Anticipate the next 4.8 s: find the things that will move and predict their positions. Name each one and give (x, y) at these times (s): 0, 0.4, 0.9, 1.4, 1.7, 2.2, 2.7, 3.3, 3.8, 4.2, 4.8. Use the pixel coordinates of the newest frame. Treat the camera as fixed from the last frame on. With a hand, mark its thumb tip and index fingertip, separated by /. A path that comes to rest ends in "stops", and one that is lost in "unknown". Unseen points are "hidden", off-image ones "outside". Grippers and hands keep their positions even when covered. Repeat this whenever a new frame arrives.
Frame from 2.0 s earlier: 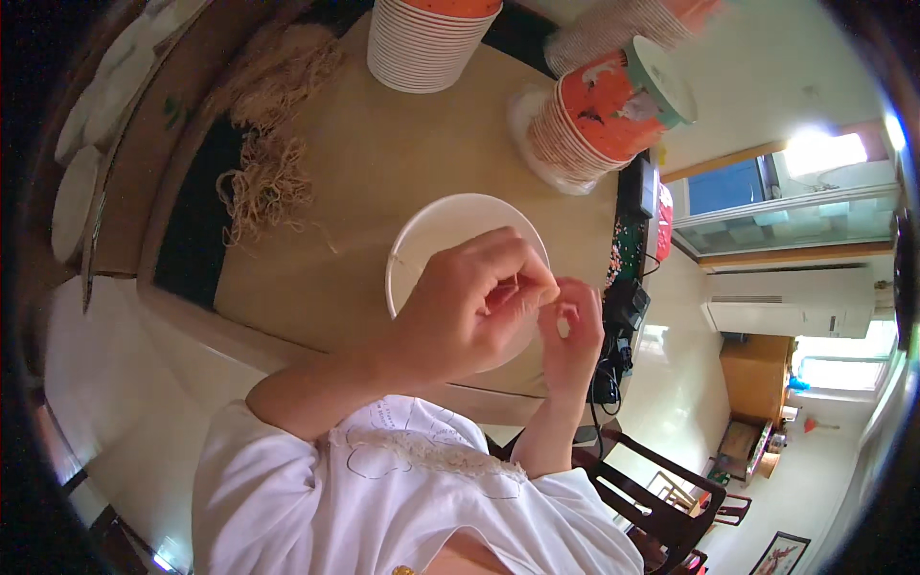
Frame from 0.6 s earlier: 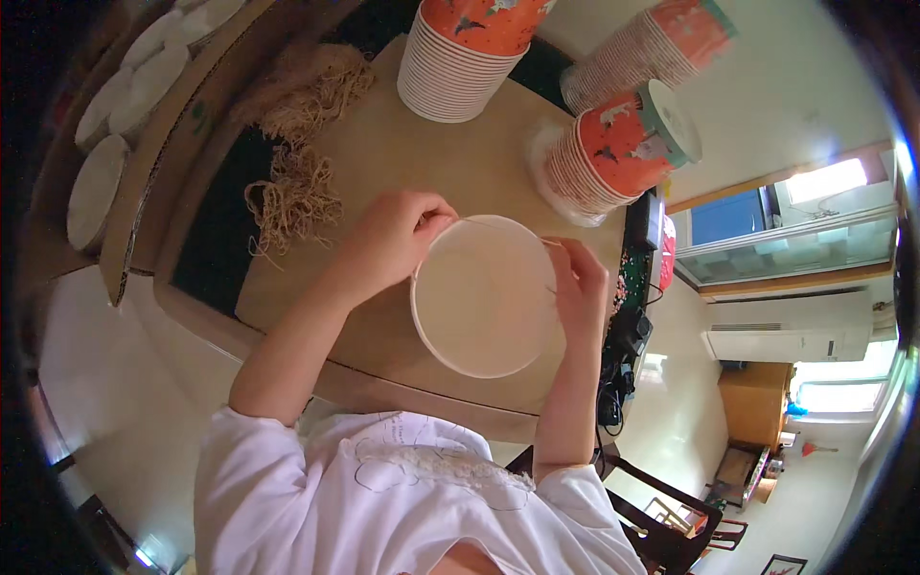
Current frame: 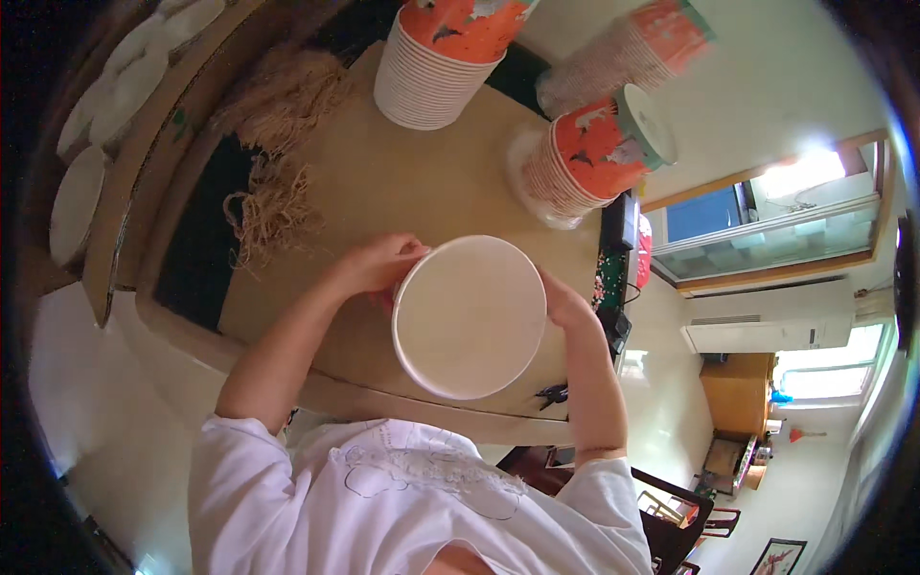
orange paper bucket with white inside: (469, 316) (682, 137) (636, 143) (619, 138) (607, 136) (613, 143) stops
orange paper bucket with white inside: (466, 24) (466, 24) (466, 24) (466, 24) (466, 24) outside outside (557, 260) (500, 274) stops
left hand: (428, 254)/(415, 262) (670, 117)/(677, 22) (623, 147)/(659, 111) (494, 200)/(508, 165) (448, 144)/(445, 96) (477, 71)/(405, 10) (470, 77)/(399, 16) (514, 248)/(529, 155) (392, 264)/(396, 237) (351, 254)/(353, 246) (497, 393)/(511, 370)
right hand: (511, 281)/(497, 269) (751, 156)/(758, 117) (661, 186)/(683, 162) (685, 113)/(689, 88) (636, 101)/(636, 80) outside outside (618, 280)/(620, 254) (608, 308)/(599, 285) (606, 345)/(612, 332) (498, 392)/(515, 365)

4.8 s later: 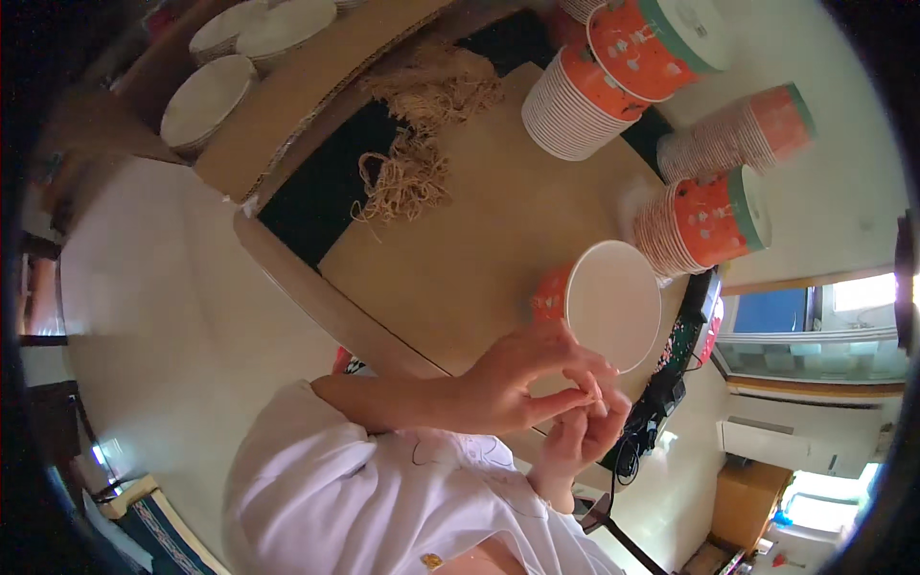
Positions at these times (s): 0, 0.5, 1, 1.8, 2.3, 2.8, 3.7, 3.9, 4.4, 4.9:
orange paper bucket with white inside: (604, 303) (604, 303) (615, 305) (595, 263) (596, 260) (614, 259) (593, 252) (595, 242) (599, 246) (601, 252)
piece of tan twine: (597, 402) (598, 386) (637, 417) (585, 375) (589, 363) (614, 366) (589, 378) (586, 364) (590, 340) (585, 335)
left hand: (584, 401)/(609, 380) (592, 399)/(612, 377) (596, 385)/(616, 371) (597, 330)/(599, 323) (593, 325)/(608, 310) (604, 375)/(633, 357) (628, 305)/(629, 288) (607, 291)/(605, 282) (603, 295)/(608, 288) (603, 275)/(613, 268)
right hand: (575, 406)/(595, 387) (593, 396)/(590, 401) (673, 422)/(671, 426) (610, 345)/(606, 345) (600, 333)/(598, 331) (613, 365)/(606, 360) (639, 338)/(639, 340) (628, 313)/(630, 311) (615, 307)/(621, 306) (603, 306)/(609, 304)

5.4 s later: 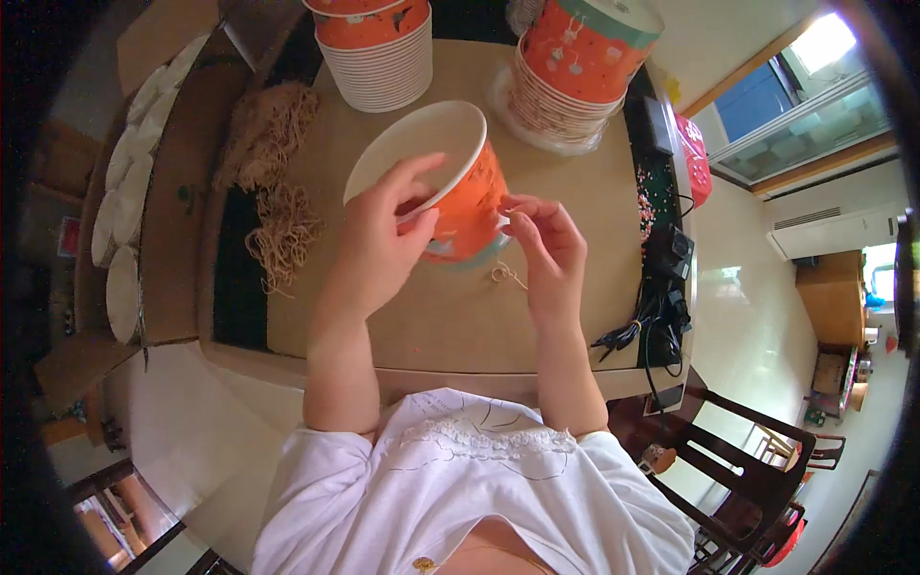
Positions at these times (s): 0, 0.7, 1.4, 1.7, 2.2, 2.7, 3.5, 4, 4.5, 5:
orange paper bucket with white inside: (431, 183) (427, 181) (427, 181) (427, 181) (427, 181) (423, 180) (418, 187) (424, 196) (436, 214) (457, 251)
piece of tan twine: (505, 273) (502, 304) (505, 308) (503, 313) (500, 308) (517, 295) (506, 290) (505, 290) (510, 293) (512, 293)
left hand: (434, 214)/(442, 165) (485, 273)/(500, 230) (499, 302)/(507, 261) (498, 300)/(497, 285) (496, 291)/(478, 291) (519, 235)/(507, 216) (478, 234)/(476, 220) (492, 243)/(493, 228) (511, 243)/(504, 244) (521, 251)/(527, 264)
right hand: (515, 216)/(511, 208) (518, 258)/(511, 258) (514, 293)/(521, 292) (508, 298)/(516, 294) (505, 297)/(511, 291) (543, 277)/(548, 274) (506, 229)/(509, 221) (506, 236)/(511, 229) (529, 256)/(534, 245) (429, 431)/(399, 401)

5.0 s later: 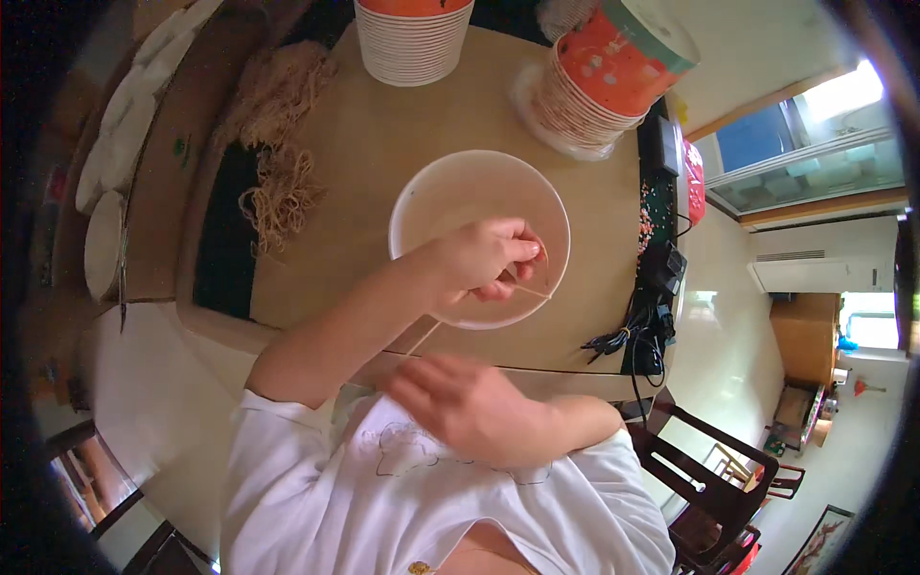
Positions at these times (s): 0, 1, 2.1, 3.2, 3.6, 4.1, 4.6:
orange paper bucket with white inside: (479, 236) (467, 201) stops
piece of tan twine: (517, 286) (419, 349) (464, 296) (441, 310) (433, 321) (530, 248) (531, 245)
left hand: (533, 246)/(535, 259) (530, 267)/(528, 261) (544, 230)/(541, 244) (527, 249)/(527, 250) (524, 236)/(528, 234) (524, 243)/(521, 241) (524, 234)/(521, 233)
right hand: (425, 418)/(400, 385) (551, 231)/(546, 226) (547, 242)/(555, 232) (551, 258)/(553, 238) (536, 256)/(542, 251) stops

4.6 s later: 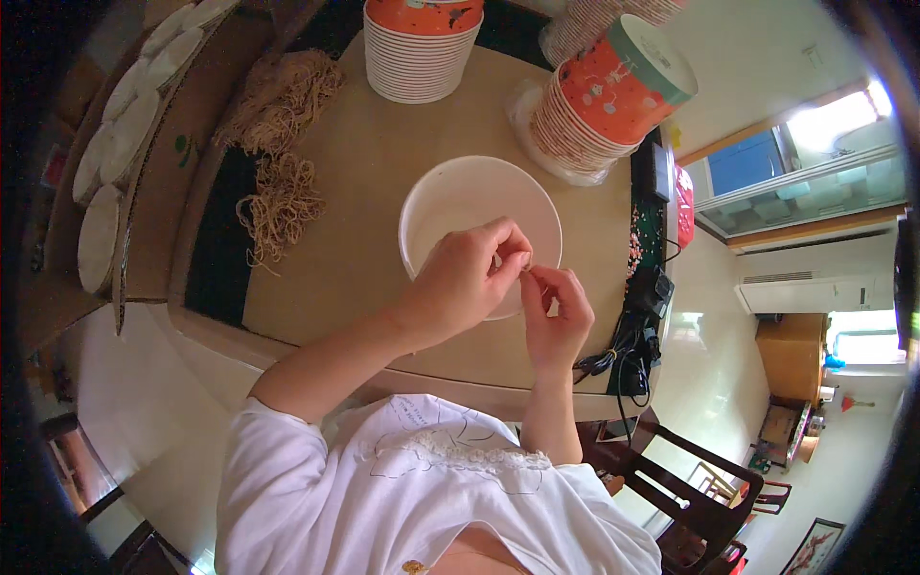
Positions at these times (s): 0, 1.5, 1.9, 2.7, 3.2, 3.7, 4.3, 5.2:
orange paper bucket with white inside: (480, 230) (433, 185) (430, 206) (457, 219) (391, 200) (480, 299) (423, 206) (472, 238)
piece of tan twine: (528, 269) hidden (578, 276) hidden hidden hidden hidden (477, 238)
left hand: (522, 258)/(518, 257) (561, 248)/(553, 234) (559, 285)/(556, 271) (637, 308)/(650, 295) (634, 235)/(672, 217) (475, 231)/(474, 207) (490, 268)/(493, 262) (485, 335)/(502, 314)
right hand: (525, 277)/(530, 273) (520, 309)/(524, 300) (522, 285)/(523, 221) (541, 279)/(536, 238) (520, 320)/(501, 296) (566, 279)/(582, 247) (485, 375)/(466, 329) (439, 206)/(439, 204)

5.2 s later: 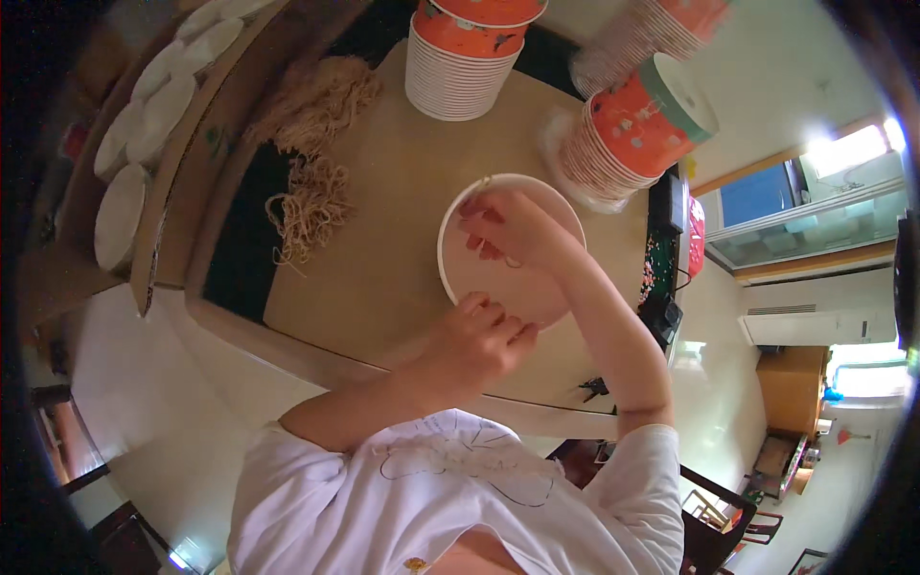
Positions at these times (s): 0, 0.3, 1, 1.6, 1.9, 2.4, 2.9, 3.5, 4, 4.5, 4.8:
orange paper bucket with white inside: (509, 256) (499, 237) (490, 214) (490, 214) (490, 214) (490, 214) (490, 214) (482, 200) (488, 210) (491, 216) (482, 226)
piece of tan twine: (506, 256) (495, 194) (489, 285) (496, 279) (484, 256) (482, 253) (483, 253) (487, 319) (441, 199) (444, 214) (440, 237)
left hand: (509, 348)/(526, 330) (502, 327)/(517, 310) (516, 349)/(537, 323) (523, 339)/(533, 306) (521, 333)/(505, 332) (516, 326)/(501, 324) (525, 330)/(509, 331) (503, 273)/(507, 259) (507, 271)/(525, 247) (518, 287)/(527, 272) (520, 285)/(515, 282)
right hand: (473, 223)/(472, 220) (517, 230)/(511, 251) (531, 364)/(529, 351) (533, 346)/(567, 292) (518, 342)/(529, 319) (520, 335)/(525, 332) (524, 336)/(530, 337) (517, 328)/(529, 323) (529, 270)/(537, 267) (529, 285)/(535, 279) (521, 301)/(527, 295)

